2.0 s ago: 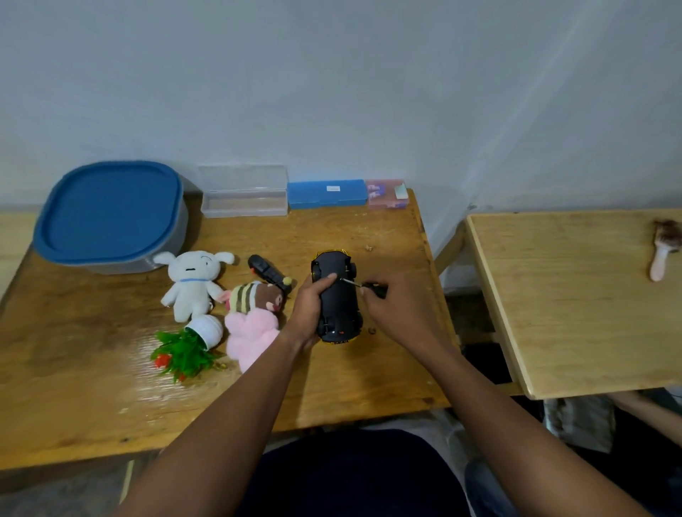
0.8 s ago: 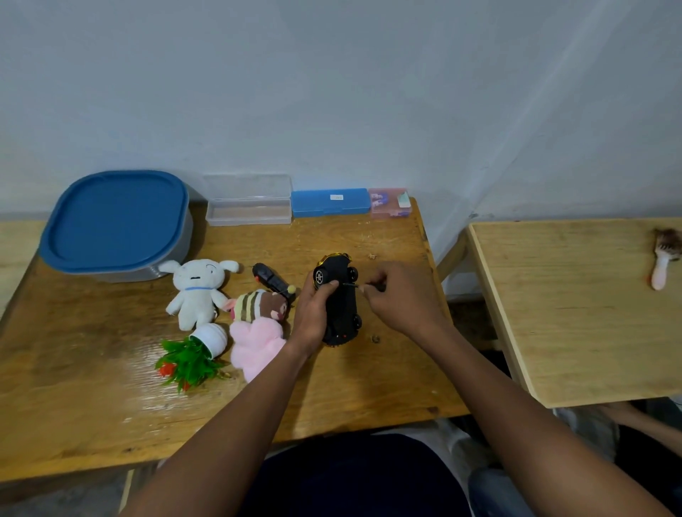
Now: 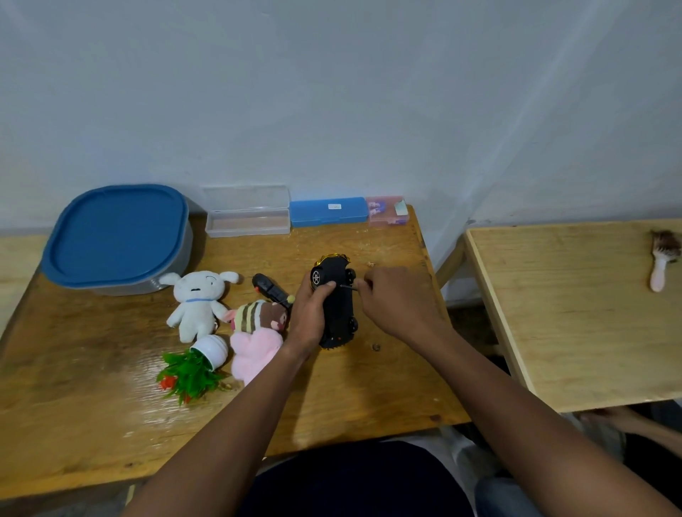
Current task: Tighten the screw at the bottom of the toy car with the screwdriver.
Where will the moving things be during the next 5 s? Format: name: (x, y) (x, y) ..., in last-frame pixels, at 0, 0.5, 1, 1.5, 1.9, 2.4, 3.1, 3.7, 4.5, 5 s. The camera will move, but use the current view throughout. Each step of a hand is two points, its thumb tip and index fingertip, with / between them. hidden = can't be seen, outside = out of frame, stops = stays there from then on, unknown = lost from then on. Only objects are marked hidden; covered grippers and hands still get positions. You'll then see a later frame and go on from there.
gold toy car with black underside: (335, 302) (338, 296) (339, 294) (339, 293) (337, 287) (333, 281) (333, 274) (333, 272) (335, 270) (329, 266)
small black-handled screwdriver: (360, 289) (364, 282) (367, 277) (367, 278) (364, 272) (358, 264) (363, 261) (365, 260) (367, 258) (359, 257)
left hand: (333, 282)/(334, 266) (336, 275)/(337, 260) (338, 270)/(339, 259) (339, 271)/(341, 259) (337, 264)/(339, 253) (331, 257)/(333, 246) (336, 252)/(336, 241) (337, 250)/(334, 241) (337, 247)/(335, 237) (332, 245)/(330, 234)
right hand: (356, 277)/(367, 289) (363, 268)/(372, 288) (364, 272)/(378, 285) (365, 281)/(369, 275) (365, 260)/(377, 278) (360, 258)/(375, 273) (360, 254)/(372, 268) (361, 259)/(370, 258) (367, 259)/(378, 261) (360, 256)/(362, 255)

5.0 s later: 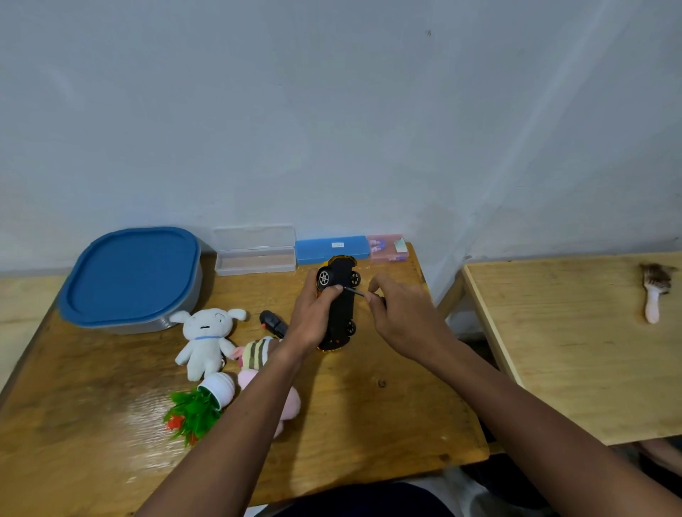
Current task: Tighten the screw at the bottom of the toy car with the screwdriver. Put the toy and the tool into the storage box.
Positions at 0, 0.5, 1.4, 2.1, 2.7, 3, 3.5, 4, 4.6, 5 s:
gold toy car with black underside: (338, 304) (341, 306) (354, 304) (349, 304) (344, 310) stops
small black-handled screwdriver: (367, 295) (371, 297) (389, 292) (381, 304) (346, 279) (284, 259) (263, 261) hidden hidden hidden
left hand: (341, 284)/(338, 273) (344, 284)/(346, 272) (349, 282)/(354, 286) (361, 293)/(332, 274) (318, 280)/(293, 261) (244, 274)/(234, 234) (239, 271)/(234, 233) (233, 268)/(234, 266) (237, 258)/(239, 257) (195, 287)/(193, 280)
right hand: (367, 294)/(369, 293) (371, 289)/(382, 309) (384, 294)/(386, 299) (383, 312)/(379, 306) (355, 290)/(348, 277) (290, 260)/(285, 253) (277, 250)/(276, 247) (280, 264)/(282, 260) (287, 259)/(284, 256) (230, 291)/(230, 292)

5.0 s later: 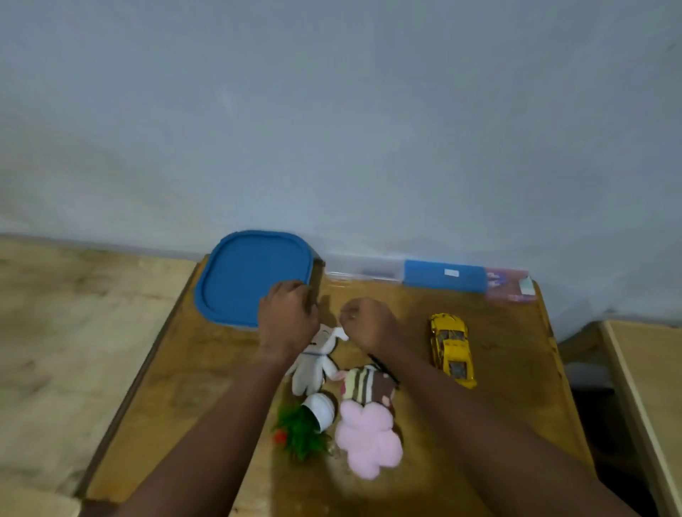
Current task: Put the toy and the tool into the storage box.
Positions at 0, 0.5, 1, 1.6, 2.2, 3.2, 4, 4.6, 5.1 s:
blue storage box lid: (254, 277) (254, 280) (257, 280) (245, 274) (195, 407) (207, 410) stops
white plush dog: (313, 359) (313, 359) (313, 359) (313, 359) (313, 359) (313, 359) (314, 347) (248, 282) (245, 270)
small black toy with yellow tip: (384, 369) (384, 369) (384, 369) (384, 369) (384, 369) (384, 369) (384, 347) (321, 268) (286, 257)
left hand: (310, 308)/(307, 298) (205, 307)/(192, 299) (203, 286)/(184, 287) (184, 276)/(177, 287) (112, 448)/(106, 427) (234, 387)/(238, 368) (317, 363)/(301, 334) (255, 297)/(229, 268) (232, 279)/(232, 254)
right hand: (342, 316)/(339, 315) (285, 294)/(297, 296) (290, 291)/(298, 282) (283, 292)/(294, 280) (233, 458)/(243, 432) (275, 394)/(293, 373) (379, 352)/(384, 345) (317, 274)/(324, 252) (278, 256)/(288, 259)

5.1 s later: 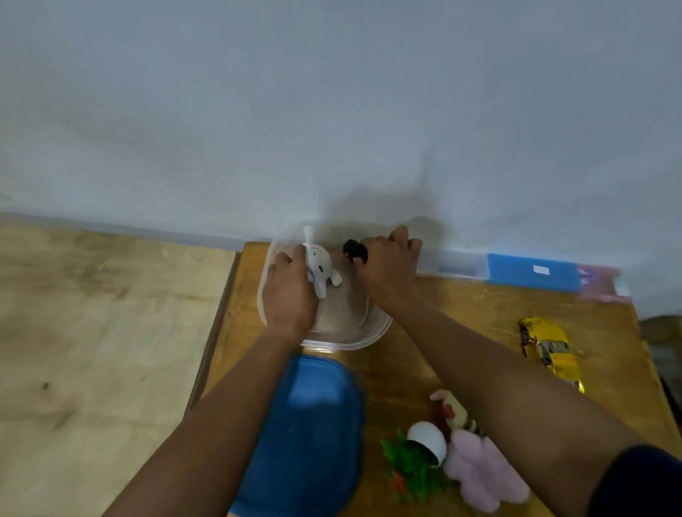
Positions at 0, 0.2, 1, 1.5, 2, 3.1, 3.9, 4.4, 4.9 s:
blue storage box lid: (298, 439) (298, 439) (298, 439) (298, 439) (298, 439) (290, 436) (305, 400) (325, 289) (329, 284)
toy plant in white pot: (416, 458) (416, 458) (425, 459) (425, 454) (320, 282) (305, 317) hidden hidden hidden
pink flower and striped plush bunch: (478, 455) (478, 455) (482, 461) (474, 453) (368, 283) (366, 321) (366, 321) hidden hidden
left hand: (306, 285)/(301, 251) (310, 291)/(303, 254) (456, 467)/(427, 423) (456, 475)/(433, 432) (336, 297)/(318, 260) (275, 395)/(240, 372) (230, 418)/(214, 389) (258, 282)/(260, 269) (274, 260)/(269, 263)
right hand: (357, 255)/(366, 257) (360, 258)/(365, 258) (471, 486)/(471, 392) (477, 480)/(460, 410) (368, 306)/(372, 246) (363, 419)/(375, 398) (383, 404)/(380, 389) (388, 293)/(391, 276) (394, 276)/(388, 276)

